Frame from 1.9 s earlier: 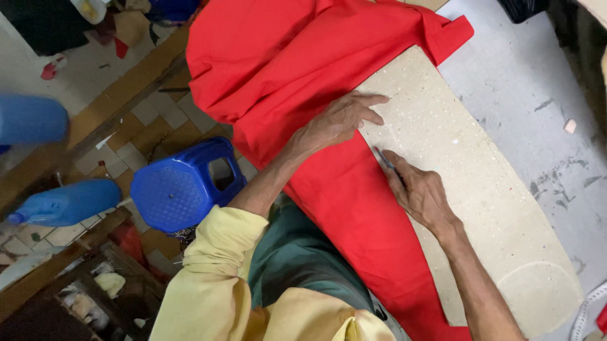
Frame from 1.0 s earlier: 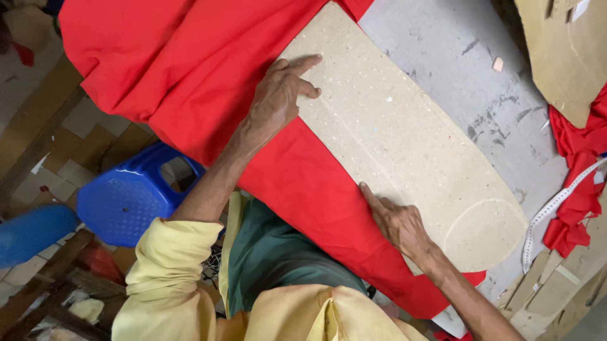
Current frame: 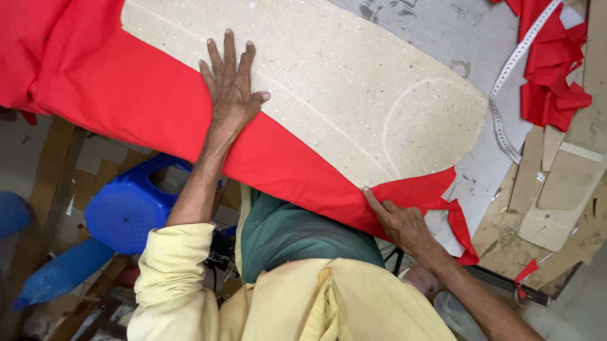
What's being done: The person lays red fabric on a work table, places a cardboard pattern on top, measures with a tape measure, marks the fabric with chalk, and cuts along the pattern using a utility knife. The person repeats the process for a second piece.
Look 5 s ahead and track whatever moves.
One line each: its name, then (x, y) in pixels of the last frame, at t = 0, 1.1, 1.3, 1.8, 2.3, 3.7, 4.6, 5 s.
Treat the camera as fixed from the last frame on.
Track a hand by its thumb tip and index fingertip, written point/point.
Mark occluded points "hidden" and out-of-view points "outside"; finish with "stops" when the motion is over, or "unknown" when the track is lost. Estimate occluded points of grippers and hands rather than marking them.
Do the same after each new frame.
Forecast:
blue utility knife: hidden (515, 207) (512, 203) (421, 204) (355, 234) (550, 221) outside outside
wide cardboard pattern with a rounded end: (318, 81) (318, 81) (318, 81) (318, 81) (318, 81) (318, 81) (318, 81) (344, 93)
left hand: (269, 96)/(250, 46) (400, 185)/(448, 178) (393, 186)/(446, 180) (391, 184)/(440, 182) (386, 185)/(436, 183) (246, 107)/(244, 91) (132, 26)/outside (137, 1)/outside
right hand: (383, 216)/(368, 191) (464, 191)/(473, 189) (464, 187)/(474, 186) (406, 194)/(413, 192) (354, 211)/(366, 207) (513, 210)/(512, 204) (415, 24)/(429, 0) outside

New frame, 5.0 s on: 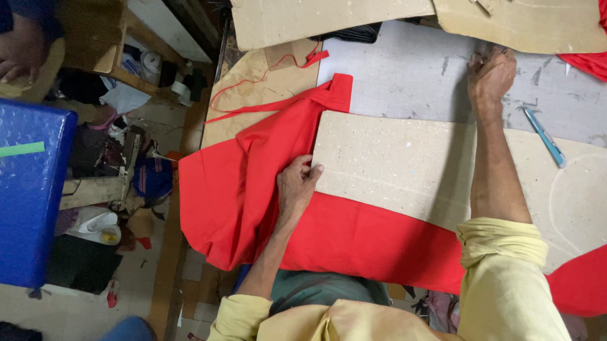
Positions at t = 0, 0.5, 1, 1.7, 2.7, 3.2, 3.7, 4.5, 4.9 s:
blue utility knife: (544, 137) (544, 137) (544, 137) (544, 137) (578, 240) (529, 261) (388, 210) (345, 170) (339, 193)
wide cardboard pattern with a rounded end: (460, 180) (471, 194) (472, 203) (466, 184) (416, 41) outside outside stops
pink tailor's chalk: (437, 87) (397, 116) (372, 126) (380, 59) stops
left hand: (322, 166)/(311, 157) (322, 177)/(310, 176) (324, 188)/(312, 199) (334, 174)/(323, 166) outside (324, 104)/(325, 85) (327, 136)/(332, 119) (344, 137)/(358, 135) (345, 144)/(359, 143)
right hand: (479, 63)/(486, 56) (400, 121)/(401, 114) (372, 126)/(374, 119) (524, 132)/(546, 115) (574, 235)/(583, 228) (526, 262)/(533, 265) (394, 197)/(401, 190) (350, 155)/(354, 142) (342, 182)/(344, 167)

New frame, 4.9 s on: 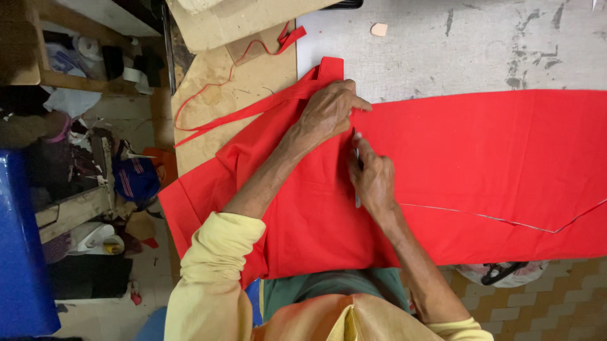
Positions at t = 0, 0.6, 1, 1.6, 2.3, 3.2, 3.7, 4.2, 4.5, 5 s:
blue utility knife: (358, 170) (428, 173) (474, 175) outside outside stops
large sheet of red fabric: (337, 223) (337, 223) (337, 223) (337, 223) (337, 223) (337, 223) (337, 223) (368, 202) (365, 201) (381, 164)
sleeve-shaped red fabric piece: (493, 152) (493, 152) (537, 138) (521, 131) (590, 136) outside outside stops
left hand: (348, 112)/(365, 108) (354, 95)/(354, 102) (356, 96)/(354, 76) (358, 122)/(328, 118) (504, 133)/(477, 110) outside (380, 140)/(369, 128) (276, 129)/(273, 132) (278, 131)/(270, 132) (265, 42)/(252, 39)
right hand: (357, 156)/(355, 140) (349, 223)/(348, 204) (480, 187)/(474, 177) outside outside outside unknown

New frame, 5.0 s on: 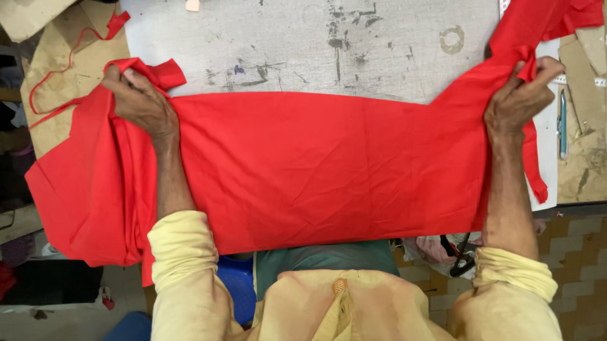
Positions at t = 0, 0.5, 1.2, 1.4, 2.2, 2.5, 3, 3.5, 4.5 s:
large sheet of red fabric: (266, 170) (271, 163) (277, 165) (270, 157) stops
sleeve-shaped red fabric piece: (522, 24) (522, 24) (522, 24) (522, 24) (522, 24) (522, 24) (522, 24) outside outside
left hand: (124, 72)/(117, 71) (193, 78)/(148, 71) (514, 191)/(524, 148) (435, 147)/(417, 110) (492, 179)/(494, 144) (489, 174)/(487, 139) (471, 172)/(465, 130) (497, 88)/(504, 43) (162, 141)/(128, 125)
right hand: (526, 67)/(530, 69) (495, 55)/(505, 59) (540, 49)/(552, 15) (563, 108)/(591, 84) outside outside outside outside (600, 186)/(594, 166)

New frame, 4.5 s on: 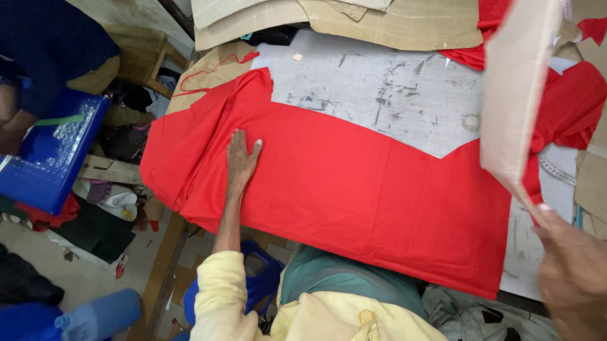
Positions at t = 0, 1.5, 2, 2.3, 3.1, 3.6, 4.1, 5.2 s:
sleeve-shaped red fabric piece: (569, 99) (569, 99) (569, 99) (569, 99) (569, 99) (569, 99) (569, 99) (602, 106)
narrow cardboard pattern with a pointed end: (517, 95) (348, 178) (347, 177) (374, 171) (384, 176) (367, 172) (392, 175) (378, 197)
left hand: (258, 142)/(243, 128) (241, 161)/(232, 150) (248, 164)/(238, 150) (243, 152)/(225, 146) (260, 157)/(246, 148) (260, 161)/(247, 150) (267, 154)/(260, 147) (571, 150)/(561, 114)
right hand: (579, 260)/(569, 237) (518, 223)/(549, 209) (603, 187)/outside (513, 215)/(530, 206) (514, 223)/(531, 209) (510, 236)/(526, 219) (514, 234)/(530, 218) (580, 147)/(589, 138)

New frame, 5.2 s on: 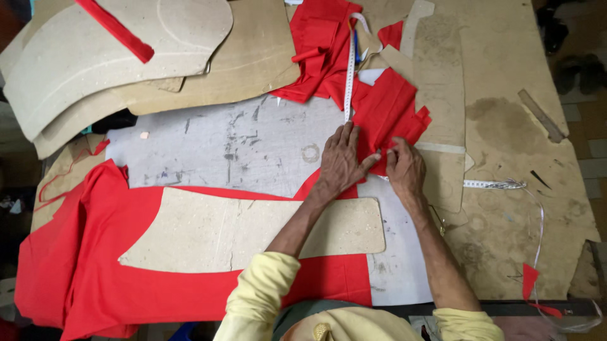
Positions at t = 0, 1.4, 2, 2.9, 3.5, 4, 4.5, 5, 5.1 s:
sleeve-shaped red fabric piece: (381, 114) (276, 174) (239, 210) (214, 176) (269, 227) (274, 236) (272, 240) (299, 233) (301, 236)
left hand: (375, 159)/(357, 129) (223, 202)/(222, 189) (192, 217)/(191, 215) (207, 289)/(231, 274) (188, 243)/(191, 236) (180, 259)/(181, 246) (189, 252)/(180, 237) (196, 250)/(195, 241) (196, 251)/(194, 239)
right hand: (390, 150)/(393, 139) (333, 220)/(303, 212) (280, 212)/(301, 187) (268, 227)/(254, 214) (327, 213)/(322, 204) (410, 236)/(417, 231) (339, 255)/(341, 252) (461, 245)/(472, 241) (448, 245)/(466, 237)

